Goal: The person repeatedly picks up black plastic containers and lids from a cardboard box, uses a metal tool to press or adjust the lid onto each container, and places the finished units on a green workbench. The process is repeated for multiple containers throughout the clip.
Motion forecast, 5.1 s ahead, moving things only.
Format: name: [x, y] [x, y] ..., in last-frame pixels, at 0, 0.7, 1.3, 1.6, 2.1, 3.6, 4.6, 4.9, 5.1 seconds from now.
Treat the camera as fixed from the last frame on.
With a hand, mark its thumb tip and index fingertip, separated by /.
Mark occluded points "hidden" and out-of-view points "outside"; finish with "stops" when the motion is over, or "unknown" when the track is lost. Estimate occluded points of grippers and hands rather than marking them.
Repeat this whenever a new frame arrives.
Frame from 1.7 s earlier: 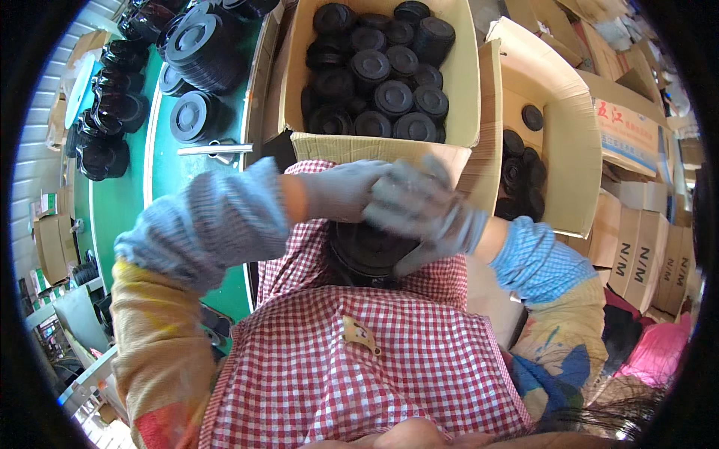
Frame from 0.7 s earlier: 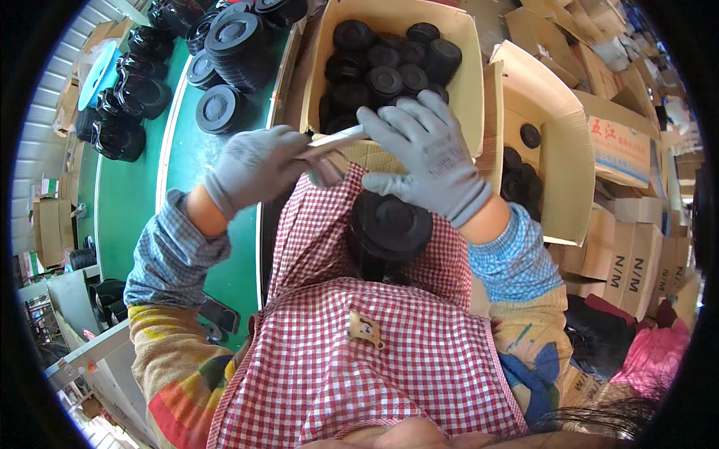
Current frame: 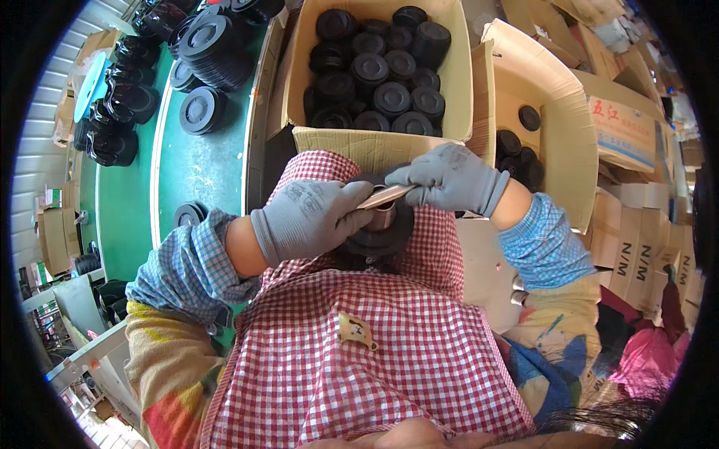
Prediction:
metal T-handle tool: [383, 201] [365, 168] [356, 176] [369, 186] [441, 116] [210, 172] stops
glossy black plastic jug: [371, 256] [371, 256] [371, 256] [371, 256] [363, 236] [117, 134] [122, 126] stops
round black plastic lid: [380, 228] [380, 228] [380, 228] [380, 228] [370, 194] hidden hidden hidden hidden
glossy black plastic jug: hidden hidden hidden hidden hidden [138, 318] [130, 273] [146, 176] [288, 163]
left hand: [365, 217]/[362, 200] [355, 113]/[353, 95] [416, 271]/[434, 249] [335, 244]/[349, 242] [323, 267]/[348, 264] [132, 141]/[128, 146] [120, 278]/[118, 287] [161, 216]/[147, 215] [257, 222]/[249, 217]
right hand: [403, 205]/[392, 185] [436, 190]/[360, 142] [347, 154]/[341, 162] [384, 206]/[402, 180] [460, 130]/[451, 139] [359, 150]/[356, 147] [364, 153]/[356, 148] [375, 161]/[364, 149] [409, 172]/[398, 146]

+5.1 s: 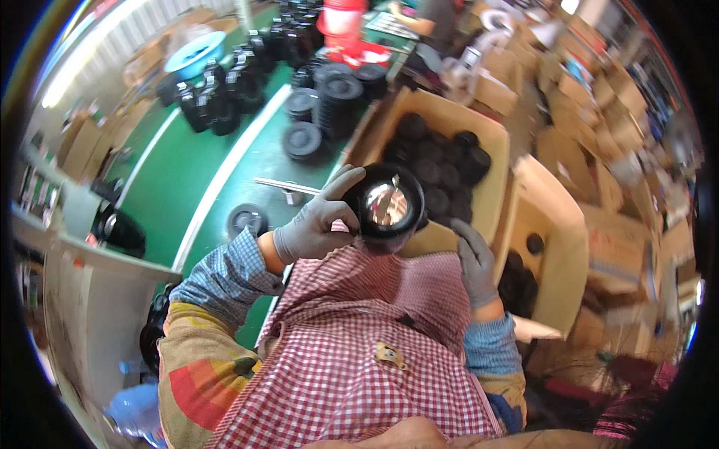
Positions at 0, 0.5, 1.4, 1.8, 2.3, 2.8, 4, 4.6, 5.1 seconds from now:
glossy black plastic jug: [385, 207] [406, 282] [398, 289] stops
round black plastic lid: [301, 140] [301, 140] [295, 126] [432, 237] [415, 272] [415, 272] [419, 269] [424, 268] [410, 265]
left hand: [346, 236]/[350, 226] [378, 257]/[399, 258] [284, 152]/[289, 134] [406, 228]/[425, 219] [412, 249]/[419, 260] [410, 258]/[416, 261] [416, 290]/[429, 238] [436, 244]/[436, 238] [438, 249]/[436, 245]
right hand: [458, 241]/[453, 225] [431, 277]/[433, 258] [457, 232]/[451, 218] [461, 236]/[439, 232] [428, 273]/[429, 275] [425, 269]/[424, 263] [416, 281]/[420, 254] [372, 316]/[367, 262] [396, 295]/[387, 265]

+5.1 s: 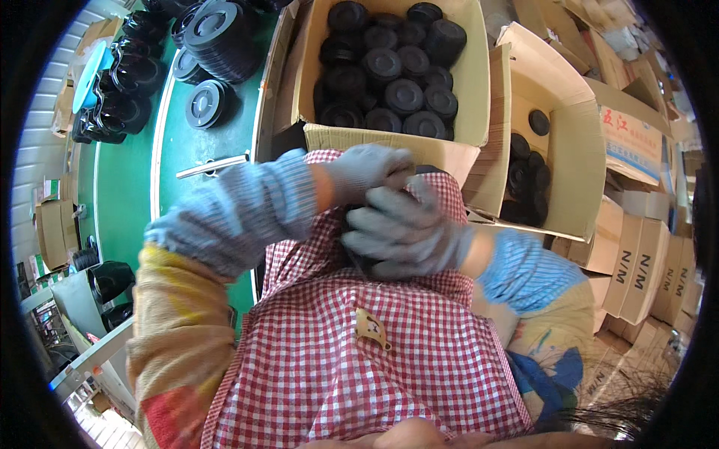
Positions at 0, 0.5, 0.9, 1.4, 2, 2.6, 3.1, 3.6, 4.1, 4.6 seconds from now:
metal T-handle tool: [212, 166] [212, 166] [212, 166] [232, 153] [252, 150] [388, 211] [391, 213] [385, 208] [390, 234] [383, 208]
round black plastic lid: [376, 222] [382, 234] [378, 228] [377, 237] [384, 221] [382, 233] stops
left hand: [412, 181]/[409, 172] [399, 195]/[409, 182] [346, 150]/[346, 135] [213, 177]/[209, 172] [231, 179]/[233, 174] [360, 216]/[359, 195] [364, 196]/[377, 180] [368, 187]/[383, 175] [375, 249]/[384, 225] [436, 289]/[455, 272]
right hand: [369, 266]/[342, 237] [386, 254]/[360, 228] [388, 249]/[378, 198] [395, 273]/[392, 203] [380, 257]/[383, 212] [423, 215]/[423, 183] [417, 231]/[430, 215] [383, 268]/[366, 207] [426, 224]/[365, 176] [368, 175]/[363, 178]

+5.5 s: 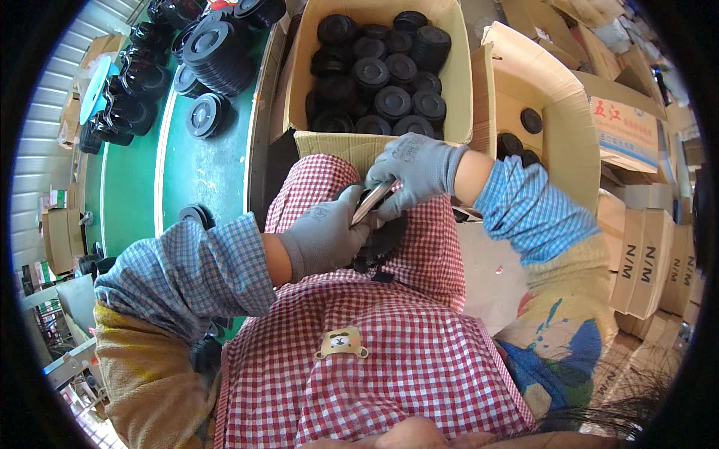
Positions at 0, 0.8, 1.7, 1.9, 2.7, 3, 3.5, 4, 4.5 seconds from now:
metal T-handle tool: [373, 203] [362, 204] [220, 156] [219, 157] [212, 165] stops
glossy black plastic jug: [376, 256] [376, 256] [367, 220] [377, 209] [358, 255] [356, 255] [355, 259] [363, 258] [356, 266]
round black plastic lid: [384, 230] [384, 230] [377, 190] [397, 168] [364, 201] [364, 206] [380, 186] [370, 196] [361, 227]
left hand: [369, 226]/[360, 196] [320, 161]/[327, 154] [209, 182]/[199, 169] [206, 182]/[192, 165] [313, 251]/[338, 210] [314, 249]/[338, 220] [318, 230]/[322, 166] [340, 249]/[350, 180] [353, 263]/[360, 212]
right hand: [383, 219]/[380, 184] [355, 214]/[357, 168] [384, 236]/[394, 167] [402, 216]/[414, 146] [382, 283]/[423, 182] [377, 290]/[401, 190] [362, 253]/[400, 182] [365, 253]/[390, 181] [356, 268]/[370, 210]

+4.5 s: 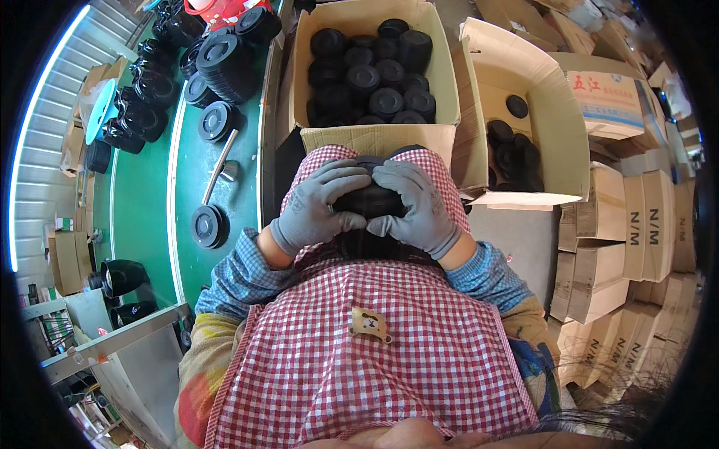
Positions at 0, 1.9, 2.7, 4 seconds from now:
glossy black plastic jug: [368, 219] [354, 201] [368, 195] [299, 204]
round black plastic lid: [370, 191] hidden [375, 166] [329, 256]
left hand: [365, 224]/[367, 175] [405, 178]/[403, 182] [380, 138]/[385, 143] [275, 221]/[299, 197]
right hand: [369, 230]/[376, 172] [365, 231]/[333, 196] [389, 138]/[392, 98] [350, 262]/[307, 166]

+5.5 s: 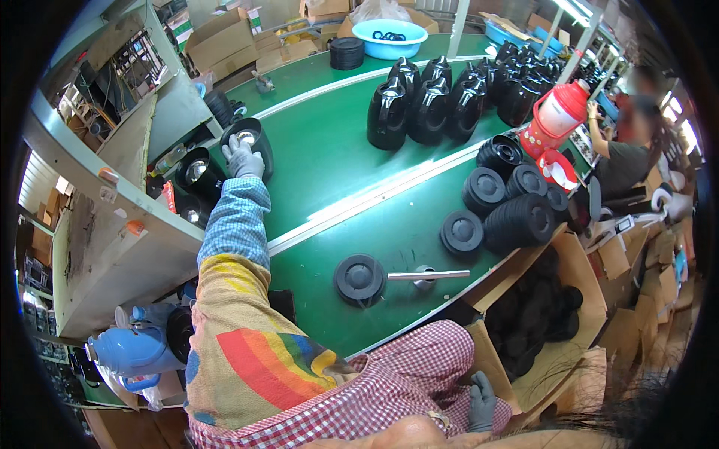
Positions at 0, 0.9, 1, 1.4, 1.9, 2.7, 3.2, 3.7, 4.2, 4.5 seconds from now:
glossy black plastic jug: [247, 148] [450, 428] [450, 427] [461, 423] [442, 436] stops
round black plastic lid: [462, 230] [462, 230] [462, 230] [462, 230] [462, 221] [483, 429] [474, 427] [473, 429] [482, 425] [474, 430]
left hand: [257, 154]/[245, 140] [451, 384]/[461, 396] [448, 390]/[463, 402] [476, 278]/[483, 263] [445, 226]/[452, 210] [498, 406]/[496, 412] [477, 421]/[487, 416] [472, 424]/[480, 421] [476, 414]/[482, 411] [460, 430]/[474, 421]
right hand: [471, 387]/[478, 373] [462, 433]/[485, 420] [459, 435]/[482, 425] [477, 427]/[499, 412] [512, 424]/[524, 411] [485, 441]/[486, 424] [478, 431]/[475, 431] [482, 429]/[481, 419] [488, 432]/[506, 413] [482, 420]/[494, 403]

